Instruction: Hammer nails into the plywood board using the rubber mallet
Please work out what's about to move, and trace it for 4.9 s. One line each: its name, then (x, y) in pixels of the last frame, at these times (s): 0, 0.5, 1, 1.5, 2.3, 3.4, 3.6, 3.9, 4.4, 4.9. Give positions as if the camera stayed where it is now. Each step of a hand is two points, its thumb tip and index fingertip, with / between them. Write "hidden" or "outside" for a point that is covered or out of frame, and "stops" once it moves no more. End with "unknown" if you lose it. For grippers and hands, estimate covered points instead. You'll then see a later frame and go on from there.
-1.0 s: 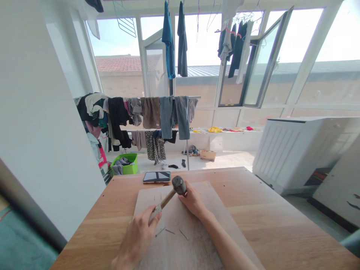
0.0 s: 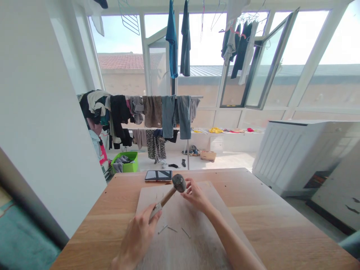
rubber mallet: (163, 202) (158, 199) (150, 197) (151, 199) (171, 198) (166, 194) (164, 193) (163, 194) (164, 193) (169, 196)
steel nail: (186, 233) (184, 229) (189, 193) stops
steel nail: (172, 229) (172, 229) (172, 229) (172, 229) (172, 229) (170, 226) (183, 210) (198, 191) (194, 192) (194, 192)
left hand: (158, 211)/(158, 206) (155, 207)/(156, 205) (149, 204)/(149, 207) (151, 205)/(151, 205) (168, 203)/(167, 202) (165, 201)/(164, 204) (164, 201)/(163, 205) (163, 200)/(162, 203) (164, 200)/(162, 204) (168, 202)/(167, 205)
right hand: (185, 194)/(184, 183) (192, 231)/(184, 228) (192, 194)/(189, 188) (191, 193)/(188, 186) (189, 193)/(187, 183) (176, 237)/(171, 229) (176, 230)/(171, 228) (198, 191)/(194, 189) (197, 193)/(193, 192) (197, 193)/(192, 184)

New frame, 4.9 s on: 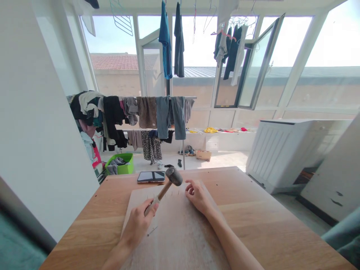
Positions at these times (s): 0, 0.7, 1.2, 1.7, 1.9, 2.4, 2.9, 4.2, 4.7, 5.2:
rubber mallet: (159, 197) (168, 199) (158, 193) (157, 192) (156, 193) (157, 193) (160, 194) (173, 211) (182, 225) (182, 225)
plywood board: (173, 226) (173, 226) (173, 226) (173, 226) (173, 226) (173, 226) (173, 226) (173, 226) (173, 226) (209, 219)
steel nail: (152, 232) (152, 232) (152, 232) (163, 221) (168, 217) (179, 207) (194, 190) hidden (191, 187) (191, 187)
left hand: (157, 203)/(157, 206) (165, 204)/(165, 201) (156, 200)/(157, 201) (155, 198)/(156, 203) (155, 198)/(157, 201) (156, 198)/(157, 203) (158, 200)/(158, 203) (165, 221)/(167, 212) unknown
right hand: (188, 193)/(184, 183) (189, 194)/(185, 181) (189, 190)/(188, 183) (148, 236)/(148, 239) (148, 234)/(149, 232) (180, 209)/(175, 207) (195, 191)/(194, 189) (202, 187)/(200, 177) (212, 201)/(205, 193) (251, 214)/(245, 209)

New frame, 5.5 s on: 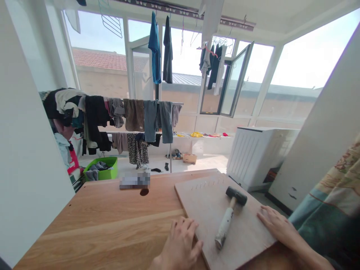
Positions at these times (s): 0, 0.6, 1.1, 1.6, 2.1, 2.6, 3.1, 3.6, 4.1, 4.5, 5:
plywood board: (224, 211) (195, 222) (156, 223) stops
steel nail: (209, 184) (209, 184) (209, 184) (209, 184) (209, 184) (209, 184) (209, 184) (209, 184) (209, 184) (209, 184) (162, 191)
steel nail: (214, 183) (214, 183) (214, 183) (214, 183) (214, 183) (214, 183) (214, 183) (214, 183) (214, 183) (168, 190) hidden
steel nail: (220, 181) (220, 181) (220, 181) (220, 181) (220, 181) (220, 181) (220, 181) (220, 181) (174, 183) hidden hidden
left hand: (201, 244)/(200, 229) (158, 241)/(160, 235) (134, 192)/(135, 190) (147, 185)/(147, 182) (150, 188)/(152, 188) (144, 191)/(149, 186) (145, 190)/(148, 187) (147, 194)/(152, 192) (148, 191)/(152, 191) (152, 192)/(155, 193) (155, 189)/(158, 188)

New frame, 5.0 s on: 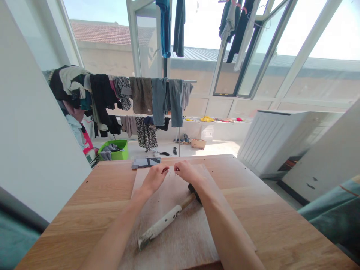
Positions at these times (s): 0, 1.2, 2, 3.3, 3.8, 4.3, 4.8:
plywood board: (170, 205) (170, 205) (170, 205) (170, 205) (170, 205) (167, 212) (108, 225)
bunch of steel nails: hidden hidden (165, 179) (164, 191) stops
left hand: (167, 171)/(170, 171) (163, 171)/(163, 172) (166, 183)/(164, 182) (167, 172)/(166, 172) (146, 251)/(150, 230) outside/(138, 235) outside/(54, 256)
right hand: (178, 171)/(175, 174) (172, 165)/(168, 168) (171, 180)/(171, 181) (161, 173)/(159, 169) (205, 204)/(201, 190) unknown

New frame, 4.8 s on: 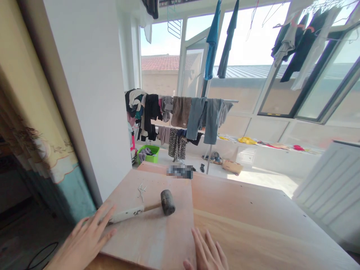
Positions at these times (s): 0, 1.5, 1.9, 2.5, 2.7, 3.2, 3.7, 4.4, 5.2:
rubber mallet: (139, 210) (139, 210) (201, 246) (234, 261) (236, 263) (237, 264) (241, 265) (242, 261) (259, 238)
plywood board: (150, 211) (204, 229) stops
bunch of steel nails: (141, 192) (141, 192) (141, 192) (193, 220) (205, 226) (213, 235) stops
steel nail: hidden hidden hidden hidden hidden hidden (217, 229) (226, 198) (230, 206)
left hand: (111, 229)/(116, 218) (162, 229)/(164, 219) (190, 210)/(190, 199) (194, 226)/(194, 219) (202, 229)/(207, 231) (201, 233)/(207, 234) (203, 230)/(212, 237) (229, 204)/(231, 201) (231, 208)/(233, 209)

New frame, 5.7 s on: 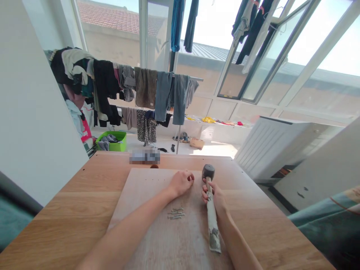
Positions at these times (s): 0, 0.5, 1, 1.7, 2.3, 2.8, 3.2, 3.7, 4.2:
rubber mallet: (210, 201) (209, 201) (212, 206) (210, 209) (208, 208) stops
steel nail: hidden hidden hidden hidden hidden hidden (181, 207) (185, 179) (185, 180)
left hand: (192, 181)/(194, 182) (192, 183)/(196, 183) (194, 181)/(195, 181) (194, 181)/(195, 182) (193, 181)/(195, 182) (185, 196)/(183, 193) (178, 205)/(179, 205) (183, 180)/(185, 181) (182, 182)/(184, 182)
right hand: (207, 180)/(204, 181) (206, 182)/(202, 179) (207, 180)/(202, 179) (204, 181)/(198, 180) stops

